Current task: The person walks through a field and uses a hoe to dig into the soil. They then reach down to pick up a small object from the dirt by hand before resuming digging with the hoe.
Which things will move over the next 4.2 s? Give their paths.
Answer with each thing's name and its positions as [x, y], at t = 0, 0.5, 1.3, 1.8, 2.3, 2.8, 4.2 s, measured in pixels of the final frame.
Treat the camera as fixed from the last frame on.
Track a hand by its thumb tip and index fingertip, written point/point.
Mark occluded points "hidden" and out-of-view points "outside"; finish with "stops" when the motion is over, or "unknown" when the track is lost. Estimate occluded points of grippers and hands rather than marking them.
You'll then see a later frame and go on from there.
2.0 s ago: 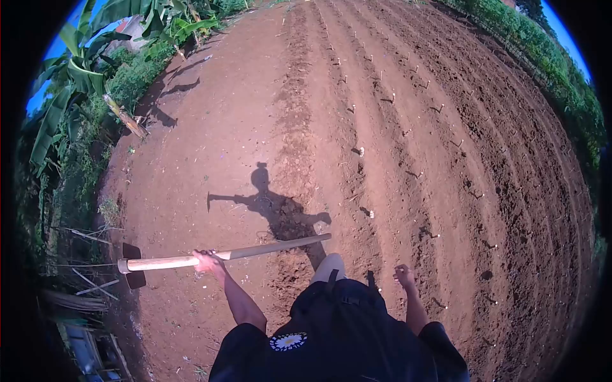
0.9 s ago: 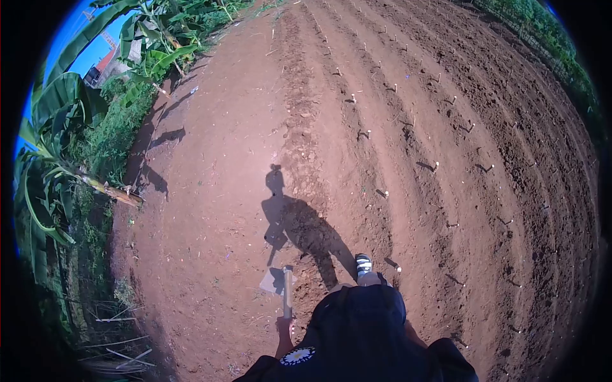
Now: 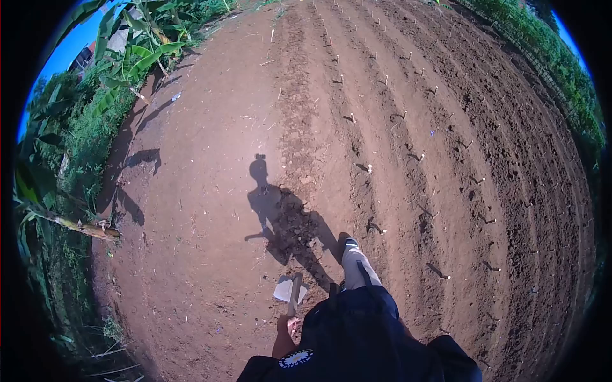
hoe with wooden handle: [294, 298] [290, 199] [289, 108] [292, 63] [292, 46] [292, 28] [291, 9]
left hand: [295, 317]/[295, 320] [292, 218]/[293, 221] [288, 112]/[289, 114] [292, 65]/[290, 69] [290, 47]/[289, 47] [291, 28]/[290, 29] [291, 9]/[290, 9]
right hand: [421, 326]/[420, 325] [368, 147]/[367, 148] [361, 127]/[362, 130] [334, 37]/[335, 39] [348, 52]/[348, 55] [343, 39]/[344, 41] [321, 6]/[322, 7]

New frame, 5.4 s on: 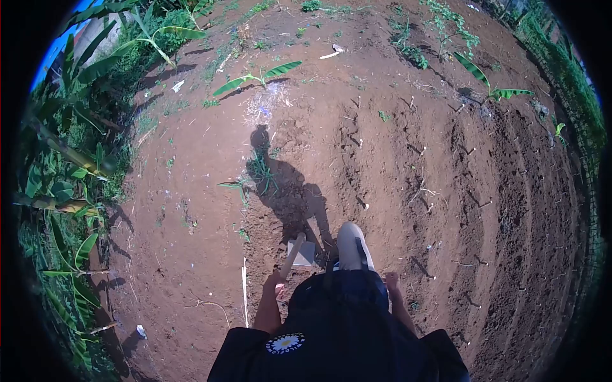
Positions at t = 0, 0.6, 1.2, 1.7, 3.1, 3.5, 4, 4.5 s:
hoe with wooden handle: [290, 260] [314, 130] [312, 125] [296, 92] [296, 103] [320, 113] [308, 132] [270, 130]
left hand: [288, 282]/[285, 278] [305, 159]/[297, 152] [275, 166]/[266, 170] [280, 117]/[277, 119] [256, 148]/[252, 148] [288, 141]/[284, 143] [262, 150]/[259, 154] [198, 151]/[196, 149]
right hand: [386, 274]/[385, 274] [314, 130]/[308, 139] [313, 123]/[315, 124] [299, 88]/[304, 88] [300, 91]/[302, 98] [328, 107]/[330, 113] [318, 131]/[320, 136] [276, 125]/[281, 129]

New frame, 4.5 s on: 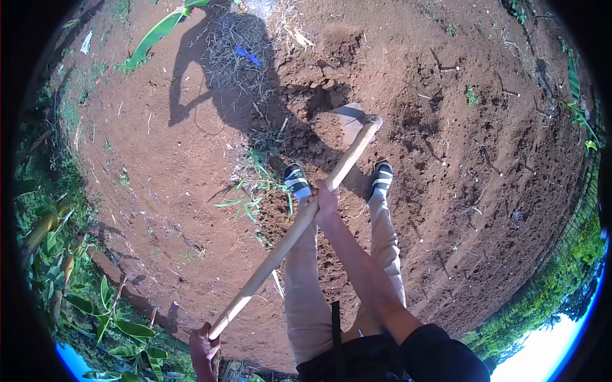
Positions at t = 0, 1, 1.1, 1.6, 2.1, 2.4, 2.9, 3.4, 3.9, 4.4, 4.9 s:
hoe with wooden handle: [311, 210] [397, 182] [393, 190] [354, 224] [333, 235] [410, 199] [400, 207] [388, 225] [370, 242] [404, 197] [391, 233]
left hand: [220, 333]/[213, 330] [380, 317]/[373, 319] [368, 323]/[362, 324] [286, 343]/[277, 341] [227, 336]/[219, 333] [354, 320]/[344, 318] [381, 300]/[373, 302] [359, 323]/[353, 323] [335, 345]/[325, 341] [395, 293]/[391, 293] [371, 324]/[368, 325]
right hand: [317, 178]/[326, 181] [385, 151]/[391, 153] [383, 158]/[389, 160] [358, 184]/[360, 189] [349, 192]/[351, 198] [408, 157]/[411, 159] [398, 173]/[400, 178] [386, 200]/[390, 204] [360, 236]/[371, 231] [396, 165]/[406, 164] [382, 209]/[393, 205]

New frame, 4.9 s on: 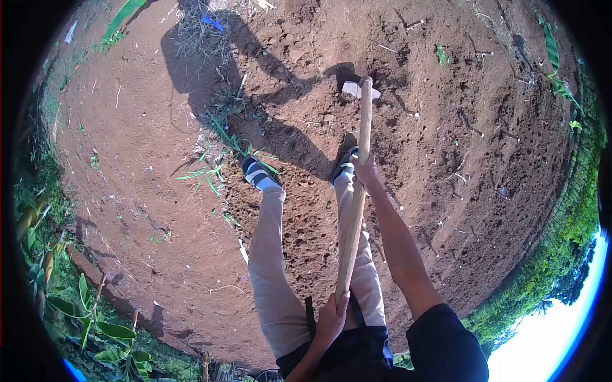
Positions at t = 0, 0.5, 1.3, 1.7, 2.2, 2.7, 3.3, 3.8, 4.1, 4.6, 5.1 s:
hoe with wooden handle: [361, 181] [331, 212] [376, 88] [372, 120] [357, 164] [324, 193] [287, 183] [239, 110] [240, 72] [252, 98] [274, 114]
left hand: [346, 297]/[343, 300] [292, 330]/[276, 330] [346, 208]/[328, 206] [367, 237]/[354, 241] [349, 288]/[336, 292] [306, 321]/[293, 321] [275, 340]/[267, 340] [275, 286]/[274, 283] [282, 215]/[297, 215] [237, 115]/[245, 116] [286, 101]/[272, 106]
right hand: [349, 159]/[363, 157] [329, 183]/[334, 187] [375, 54]/[380, 58] [360, 96]/[367, 99] [348, 145]/[355, 146] [318, 175]/[325, 176] [276, 179]/[286, 175] [219, 112]/[239, 98] [257, 143]/[270, 126] [297, 204]/[303, 185] [359, 242]/[364, 221]

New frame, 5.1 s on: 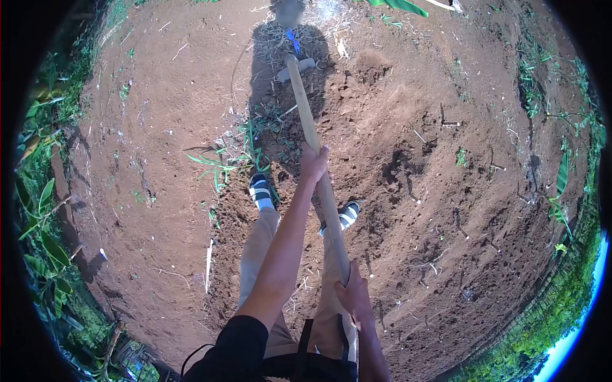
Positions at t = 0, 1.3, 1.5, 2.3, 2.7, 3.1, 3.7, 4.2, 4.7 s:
hoe with wooden handle: [316, 153] [278, 172] [286, 185] [319, 209] [285, 149] [288, 208] [305, 232] [302, 226] [271, 200]
left hand: [327, 147]/[313, 144] [287, 155]/[281, 153] [296, 168]/[286, 167] [337, 241]/[325, 230] [297, 144]/[278, 140] [298, 199]/[286, 197] [318, 236]/[305, 232] [323, 240]/[307, 234] [291, 203]/[269, 196]
right hand: [338, 284]/[348, 270] [301, 311]/[314, 289] [318, 326]/[333, 305] [346, 348]/[354, 344] [338, 297]/[345, 288] [323, 333]/[334, 322] [354, 350]/[359, 346] [358, 333]/[362, 330] [353, 314]/[357, 303]

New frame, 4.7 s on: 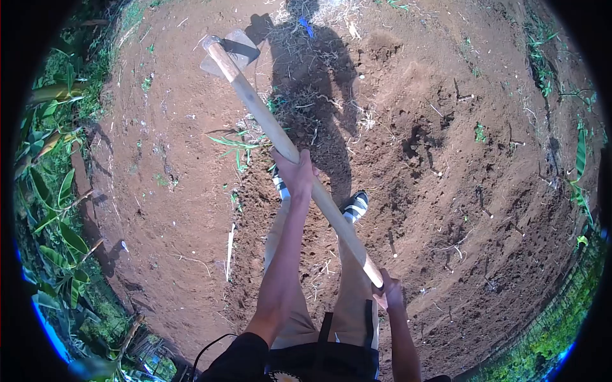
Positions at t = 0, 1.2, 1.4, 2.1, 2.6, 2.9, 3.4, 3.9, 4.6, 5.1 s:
hoe with wooden handle: [290, 156] [279, 118] [265, 112] [304, 140] [291, 137] [290, 116] [313, 162] [299, 125] [316, 130] [314, 155]
left hand: [308, 153]/[287, 148] [287, 109]/[276, 112] [274, 105]/[261, 106] [319, 147]/[310, 146] [302, 143]/[289, 136] [304, 128]/[283, 116] [331, 164]/[321, 162] [324, 145]/[306, 138] [342, 157]/[326, 150] [329, 159]/[318, 155]
right hand: [374, 285]/[379, 273] [307, 213]/[319, 198] [302, 220]/[314, 206] [359, 249]/[365, 237] [309, 250]/[320, 237] [339, 258]/[344, 245] [377, 245]/[380, 241] [373, 243]/[376, 238] [379, 252]/[383, 247] [358, 254]/[361, 244]

